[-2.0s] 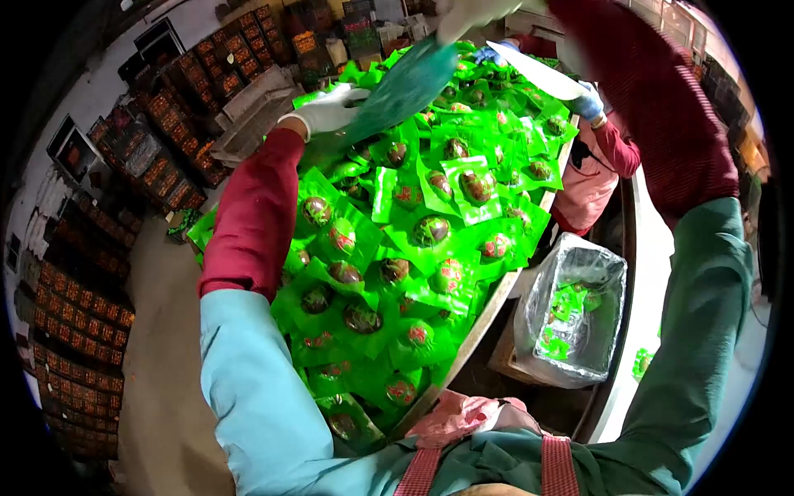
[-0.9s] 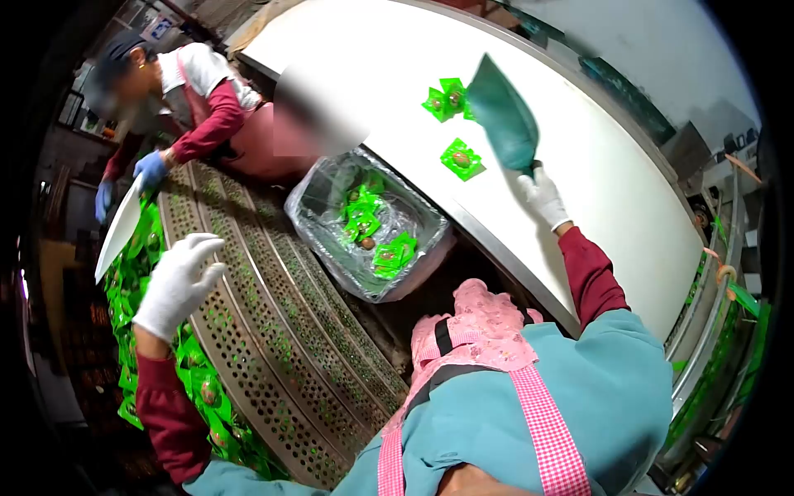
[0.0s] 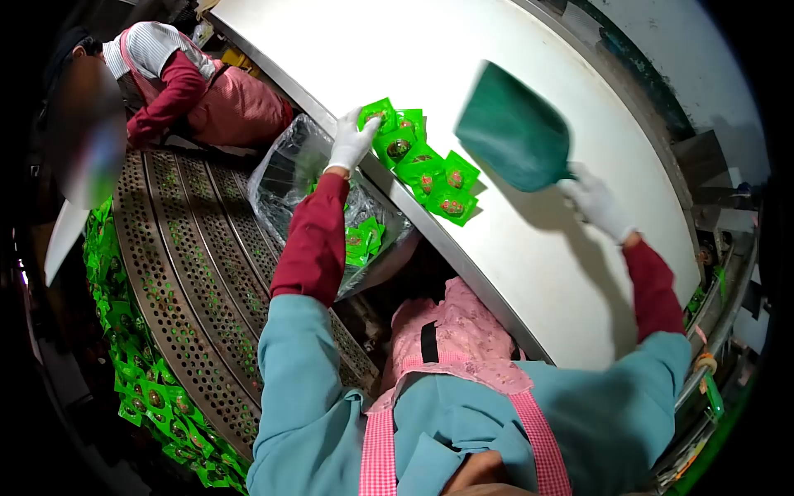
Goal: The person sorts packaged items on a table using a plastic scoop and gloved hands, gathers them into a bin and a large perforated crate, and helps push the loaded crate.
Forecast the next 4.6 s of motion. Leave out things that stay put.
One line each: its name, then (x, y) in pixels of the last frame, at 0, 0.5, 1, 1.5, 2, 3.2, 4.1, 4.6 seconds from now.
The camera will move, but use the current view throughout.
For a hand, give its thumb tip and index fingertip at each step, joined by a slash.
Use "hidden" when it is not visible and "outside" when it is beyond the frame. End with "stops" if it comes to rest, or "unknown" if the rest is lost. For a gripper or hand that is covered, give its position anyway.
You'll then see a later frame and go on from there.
dark green plastic scoop: (515, 130) (463, 179) (473, 201) (262, 241) (81, 303) (356, 273) (610, 293) (590, 279)
small bunch of green packets: (417, 162) (435, 162) (483, 216) (270, 247) hidden hidden hidden hidden
left hand: (376, 121)/(359, 107) (437, 147)/(421, 129) (461, 230)/(462, 195) (362, 354)/(360, 341) (345, 397)/(337, 386) (342, 343)/(337, 330) (414, 290)/(420, 278) (500, 336)/(519, 316)
right hand: (566, 186)/(563, 175) (484, 215)/(488, 227) (500, 269)/(504, 274) (339, 270)/(357, 277) (95, 293)/(92, 284) (400, 294)/(404, 274) (571, 330)/(586, 331) (556, 325)/(574, 325)

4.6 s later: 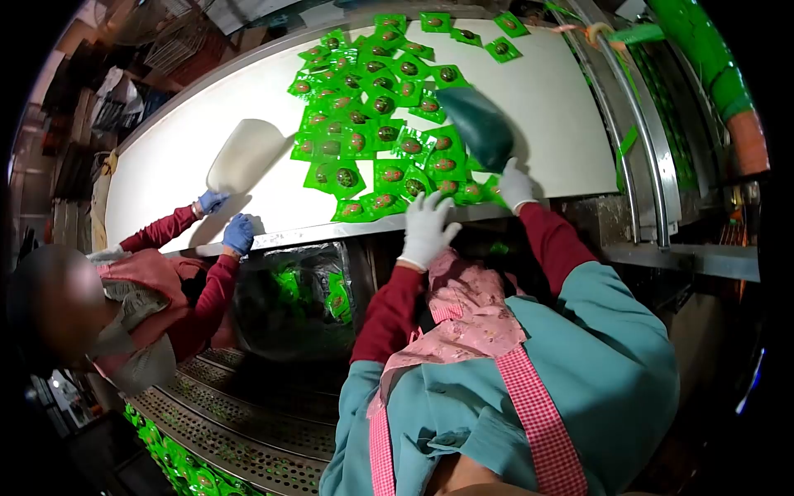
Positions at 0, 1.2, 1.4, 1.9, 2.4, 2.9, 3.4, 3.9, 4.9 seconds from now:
dark green plastic scoop: (478, 126) (501, 39) (422, 46) (376, 23) (265, 103) (438, 33) (323, 117) (404, 129) (428, 122)
left hand: (454, 225)/(444, 199) (304, 195)/(292, 192) (303, 195)/(290, 192) (301, 197)/(288, 191) (297, 197)/(284, 193) (294, 197)/(282, 193) (292, 197)/(277, 194) (313, 188)/(300, 180) (352, 266)/(331, 263)
right hand: (501, 178)/(513, 161) (512, 76)/(519, 68) (456, 78)/(459, 67) (396, 36)/(414, 40) (303, 101)/(310, 92) (446, 60)/(463, 65) (366, 138)/(376, 125) (440, 173)/(449, 165) (437, 176)/(454, 169)

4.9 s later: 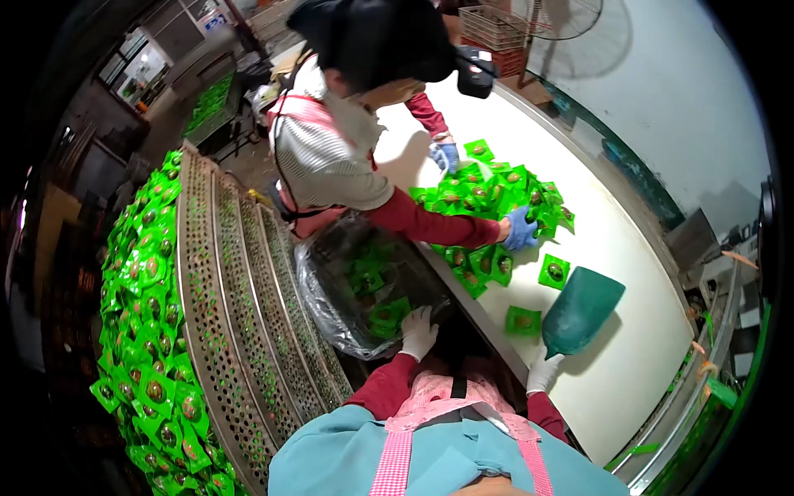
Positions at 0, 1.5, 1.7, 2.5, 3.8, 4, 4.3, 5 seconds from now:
dark green plastic scoop: (581, 311) (575, 199) (523, 200) (475, 219) (499, 273) (492, 283) (408, 294) (99, 353)
large bunch of green packets: hidden (475, 249) (475, 249) (466, 249) (488, 259) (474, 275) (385, 287) (95, 336)
left hand: (435, 323)/(429, 305) (437, 324)/(429, 307) (438, 321)/(429, 307) (422, 188)/(417, 181) (498, 228)/(489, 217) (487, 236)/(477, 223) (387, 243)/(372, 229) (60, 330)/(63, 316)
right hand: (545, 345)/(555, 353) (580, 229)/(590, 228) (546, 239)/(557, 219) (527, 243)/(523, 216) (508, 284)/(505, 295) (503, 295)/(498, 303) (432, 308)/(434, 321) (111, 344)/(123, 348)

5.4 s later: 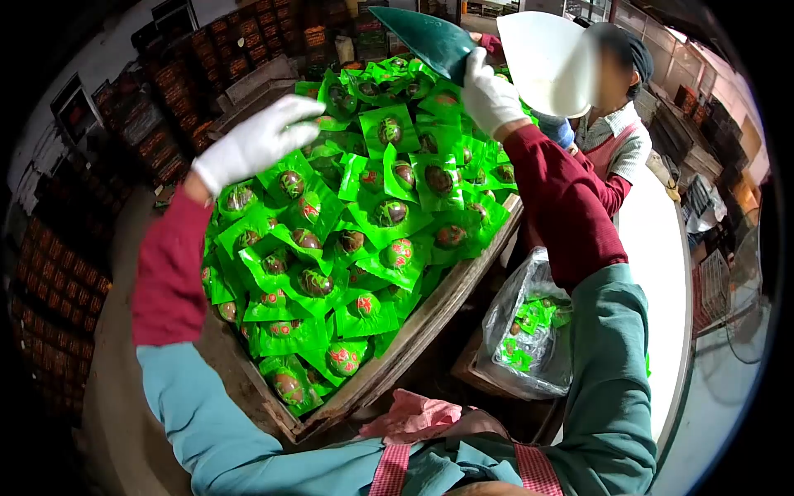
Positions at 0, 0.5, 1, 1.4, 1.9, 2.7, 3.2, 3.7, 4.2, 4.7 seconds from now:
dark green plastic scoop: (429, 42) (558, 189) (648, 419) (651, 416) (650, 389) (636, 408) (611, 415) (600, 314) (489, 56) (456, 36)
bunch of green packets: (633, 388) (633, 388) (633, 388) (633, 388) (631, 401) (630, 408) (616, 409) (586, 300) (475, 45) hidden
left hand: (310, 134)/(321, 111) (245, 266)/(252, 232) (554, 283)/(561, 259) (615, 334)/(620, 326) (632, 344)/(625, 334) (628, 409)/(630, 397) (606, 393)/(614, 380) (457, 387)/(458, 376) (389, 413)/(388, 404) (379, 417)/(379, 409)
right hand: (475, 80)/(485, 54) (552, 256)/(550, 251) (617, 438)/(629, 449) (625, 436)/(641, 440) (639, 423)/(652, 412) (622, 430)/(618, 439) (600, 446)/(594, 451) (623, 354)/(611, 359) (504, 85)/(517, 107) (485, 85)/(492, 67)

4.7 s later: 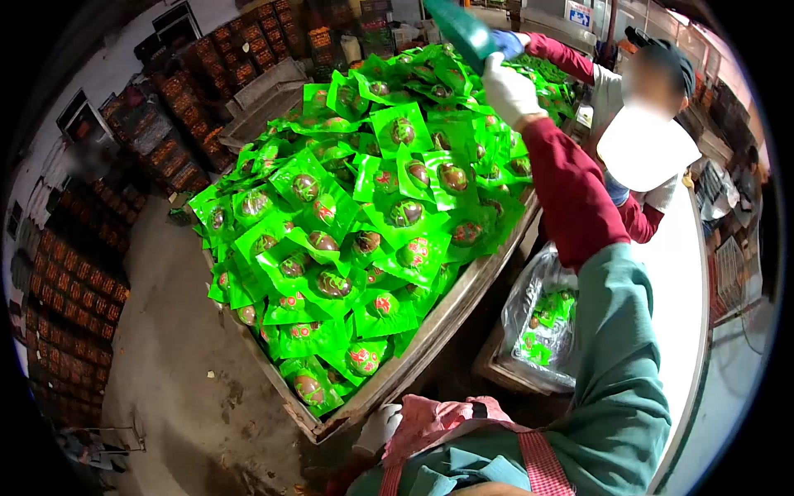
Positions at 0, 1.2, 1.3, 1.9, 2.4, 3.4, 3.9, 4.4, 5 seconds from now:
dark green plastic scoop: (462, 31) (551, 378) (551, 378) hidden hidden hidden hidden hidden hidden
left hand: (400, 415)/(399, 407) (422, 446)/(418, 439) (413, 452)/(408, 444) (335, 461)/(331, 453) (284, 434)/(282, 426) (198, 195)/(203, 193) (199, 215)/(203, 202) (168, 211)/(170, 192) (231, 282)/(237, 285)
right hand: (493, 79)/(499, 61) (536, 354)/(530, 342) (568, 367)/(546, 315) outside (115, 447)/(50, 367) (259, 311)/(239, 268) (257, 307)/(236, 264) (185, 261)/(175, 229) (195, 245)/(198, 222)

